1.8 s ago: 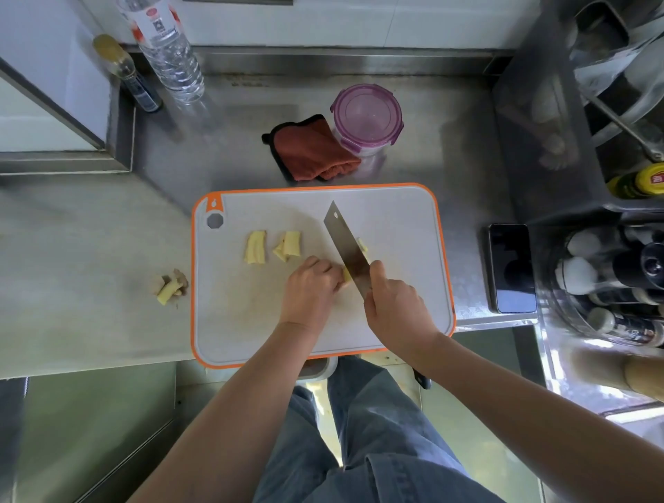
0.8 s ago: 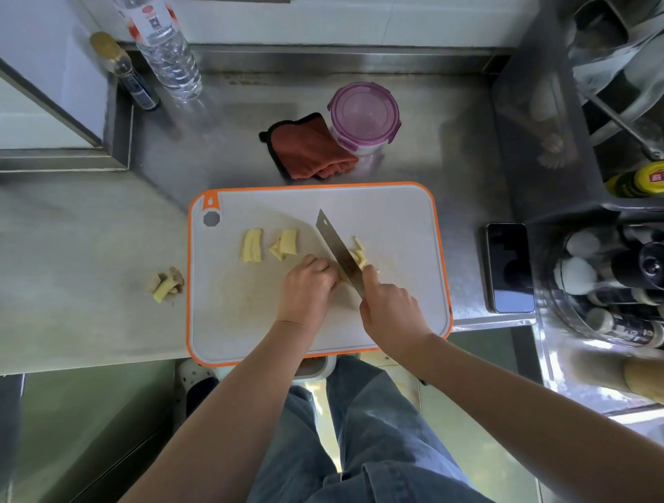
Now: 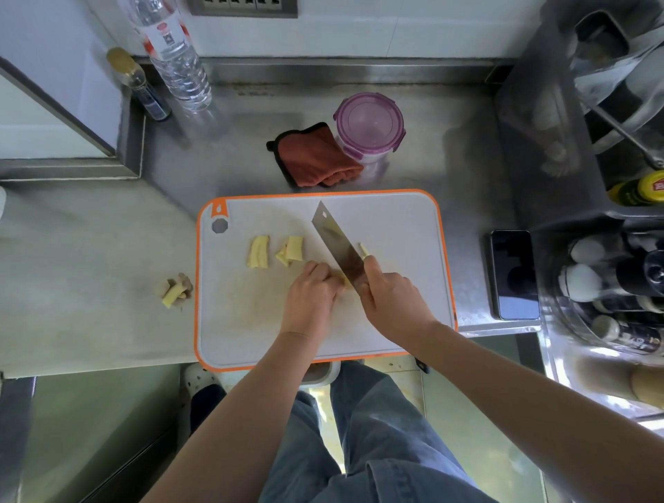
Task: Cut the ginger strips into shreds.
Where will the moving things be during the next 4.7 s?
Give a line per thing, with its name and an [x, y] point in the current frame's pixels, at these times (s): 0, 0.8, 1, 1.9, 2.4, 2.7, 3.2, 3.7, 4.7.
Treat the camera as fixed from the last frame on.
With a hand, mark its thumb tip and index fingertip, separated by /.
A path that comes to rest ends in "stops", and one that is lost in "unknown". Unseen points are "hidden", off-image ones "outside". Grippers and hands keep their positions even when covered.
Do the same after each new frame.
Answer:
steel cleaver with black handle: [340, 246] [339, 248] [360, 234] [343, 251] [349, 249] [345, 252] [340, 248] [342, 247] [359, 245]
pile of ginger shreds: [364, 251] [364, 251] [364, 251] [364, 251] [364, 251] [364, 251] [364, 251] [364, 251] [380, 252]
left hand: [331, 299]/[337, 295] [324, 300]/[333, 296] [328, 301]/[334, 299] [332, 300]/[340, 295] [340, 297]/[341, 297] [340, 295]/[341, 295] [336, 295]/[341, 295] [339, 278]/[341, 277] [339, 282]/[344, 283]
right hand: [363, 281]/[362, 260] [361, 285]/[363, 268] [378, 268]/[380, 261] [366, 293]/[364, 267] [372, 284]/[370, 264] [370, 289]/[366, 266] [362, 286]/[363, 263] [365, 280]/[365, 262] [372, 276]/[374, 264]

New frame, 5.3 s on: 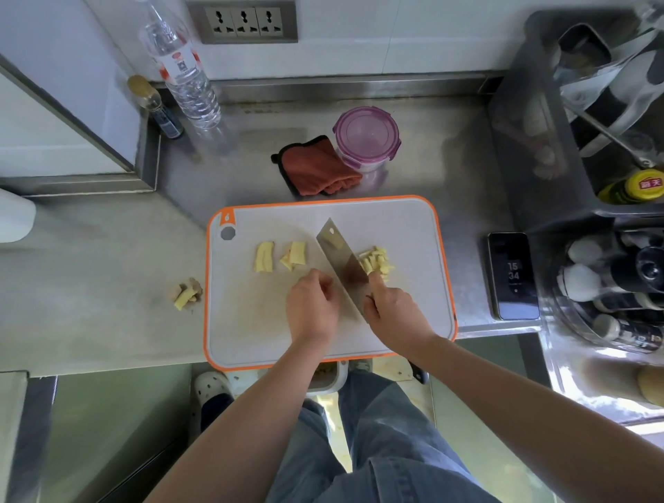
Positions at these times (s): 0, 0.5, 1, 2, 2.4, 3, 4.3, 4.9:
steel cleaver with black handle: [344, 264] [378, 250] [354, 245] [363, 254] [362, 257] [355, 249] [346, 257] [352, 253]
stack of ginger slices: [298, 253] [298, 253] [297, 251] [338, 290] [334, 286] [316, 279] [317, 279] [339, 284]
pile of ginger shreds: [376, 261] [397, 250] stops
left hand: [329, 285]/[329, 279] [303, 279]/[301, 273] [296, 248]/[282, 245] [347, 300]/[333, 269] [334, 290]/[325, 274] [278, 264]/[277, 257] [317, 286]/[314, 266] [340, 290]/[336, 269]
right hand: [366, 294]/[366, 280] [392, 277]/[391, 270] [368, 269]/[367, 257] [383, 280]/[384, 281] [380, 284]/[380, 282] [372, 273]/[371, 265] [367, 282]/[367, 280] [376, 281]/[375, 280]

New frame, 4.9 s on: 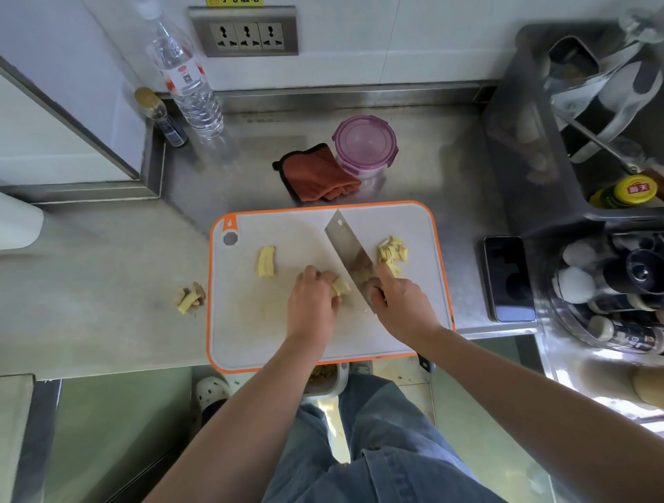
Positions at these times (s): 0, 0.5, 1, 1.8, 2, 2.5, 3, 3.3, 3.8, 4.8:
steel cleaver with black handle: [352, 257] [347, 262] [341, 264] [339, 248] [337, 255] [335, 256] [339, 251] [339, 259] [333, 259] [339, 262]
left hand: [340, 293]/[336, 272] [337, 282]/[331, 290] [335, 284]/[337, 295] [337, 284]/[334, 292] [337, 284]/[335, 292] [335, 284]/[332, 290] [335, 286]/[333, 292] [334, 286]/[333, 293] [333, 287]/[334, 289] [336, 285]/[335, 288]
right hand: [375, 284]/[375, 283] [369, 287]/[370, 283] [362, 293]/[363, 287] [360, 277]/[361, 272] [359, 284]/[360, 280] [355, 288]/[358, 282] [360, 281]/[361, 277] [359, 290]/[361, 284] [354, 291]/[356, 286] [361, 292]/[363, 290]

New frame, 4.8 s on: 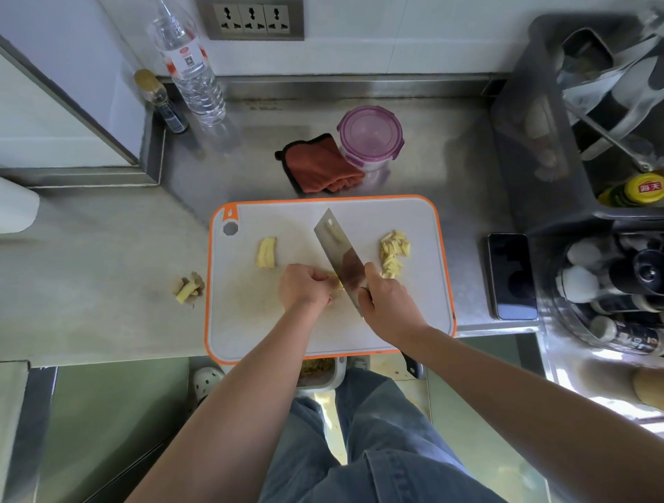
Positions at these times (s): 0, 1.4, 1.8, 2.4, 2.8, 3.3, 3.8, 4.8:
steel cleaver with black handle: [341, 255] [345, 242] [338, 253] [336, 258] [335, 255] [332, 251] [332, 250] [319, 280]
stack of ginger slices: [336, 283] [336, 286] [335, 285] [338, 293] [337, 293] [332, 286] [332, 285] [323, 298]
left hand: [337, 279]/[337, 281] [339, 274]/[332, 281] [333, 272]/[335, 284] [329, 276]/[335, 284] [331, 278]/[337, 287] [326, 278]/[334, 287] [326, 279]/[332, 286] [330, 228]/[321, 240]
right hand: [362, 287]/[365, 284] [356, 271]/[358, 270] [357, 283]/[361, 279] [355, 290]/[358, 287] [354, 290]/[353, 284] [350, 288]/[348, 282] [348, 286]/[348, 280] [341, 304]/[334, 284]

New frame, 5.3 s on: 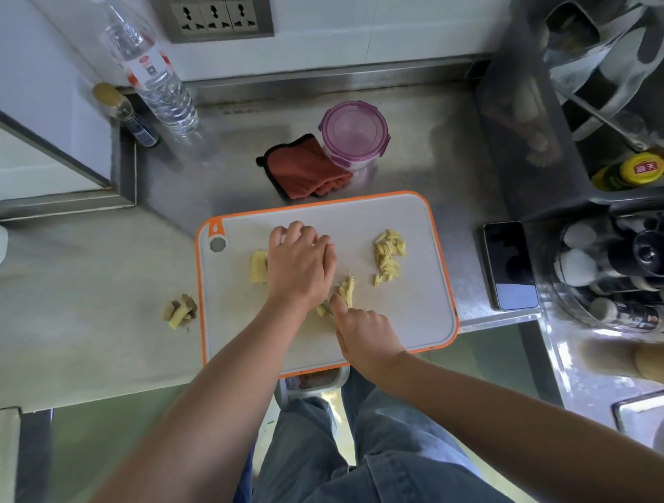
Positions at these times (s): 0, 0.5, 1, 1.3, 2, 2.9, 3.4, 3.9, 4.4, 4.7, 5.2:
steel cleaver with black handle: [320, 287] [319, 289] [310, 284] [309, 282] [312, 284] [328, 274] [316, 284] [319, 273] [305, 276] [297, 260] [311, 275]
left hand: [327, 242]/[318, 253] [328, 242]/[318, 243] [317, 310]/[312, 308] [317, 308]/[315, 307] [317, 309]/[315, 304] [320, 308]/[314, 305] [318, 307]/[313, 305] [320, 305]/[310, 297] [318, 303]/[318, 302] [309, 305]/[315, 303] [320, 307]/[317, 302]
right hand: [346, 318]/[333, 295] [347, 318]/[333, 299] [347, 316]/[336, 294] [345, 314]/[336, 298] [343, 310]/[338, 291] [352, 304]/[354, 292] [344, 316]/[340, 299] [340, 303]/[342, 293] [337, 308]/[333, 298] [327, 292]/[325, 284] [341, 310]/[338, 293]

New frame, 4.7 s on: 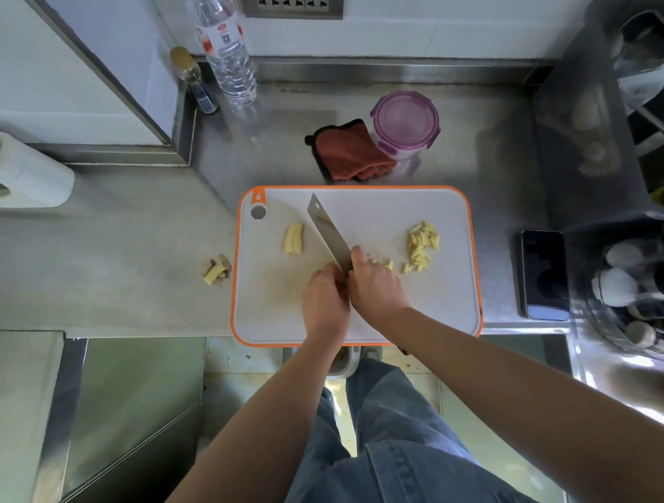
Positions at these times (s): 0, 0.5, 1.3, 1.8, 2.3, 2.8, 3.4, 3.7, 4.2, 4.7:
steel cleaver with black handle: [332, 236] [344, 252] [362, 244] [355, 253] [348, 253] [357, 253] [341, 268] [404, 242] [436, 229] [469, 236]
pile of ginger shreds: [421, 245] [421, 245] [421, 245] [421, 245] [421, 245] [421, 245] [421, 245] [428, 240] [409, 264] [425, 247]
left hand: [337, 282]/[343, 282] [346, 287]/[345, 281] [342, 285]/[339, 287] [349, 280]/[349, 286] [348, 281]/[351, 291] [349, 280]/[347, 290] [321, 283]/[321, 278] [323, 283]/[324, 276] [357, 270]/[357, 269] [415, 268]/[412, 254]
right hand: [357, 271]/[356, 264] [368, 290]/[367, 275] [377, 279]/[379, 275] [373, 289]/[375, 276] [369, 291]/[369, 286] [376, 284]/[381, 270] [365, 293]/[368, 287] [414, 268]/[416, 264] [438, 254]/[443, 250] [467, 260]/[474, 262]

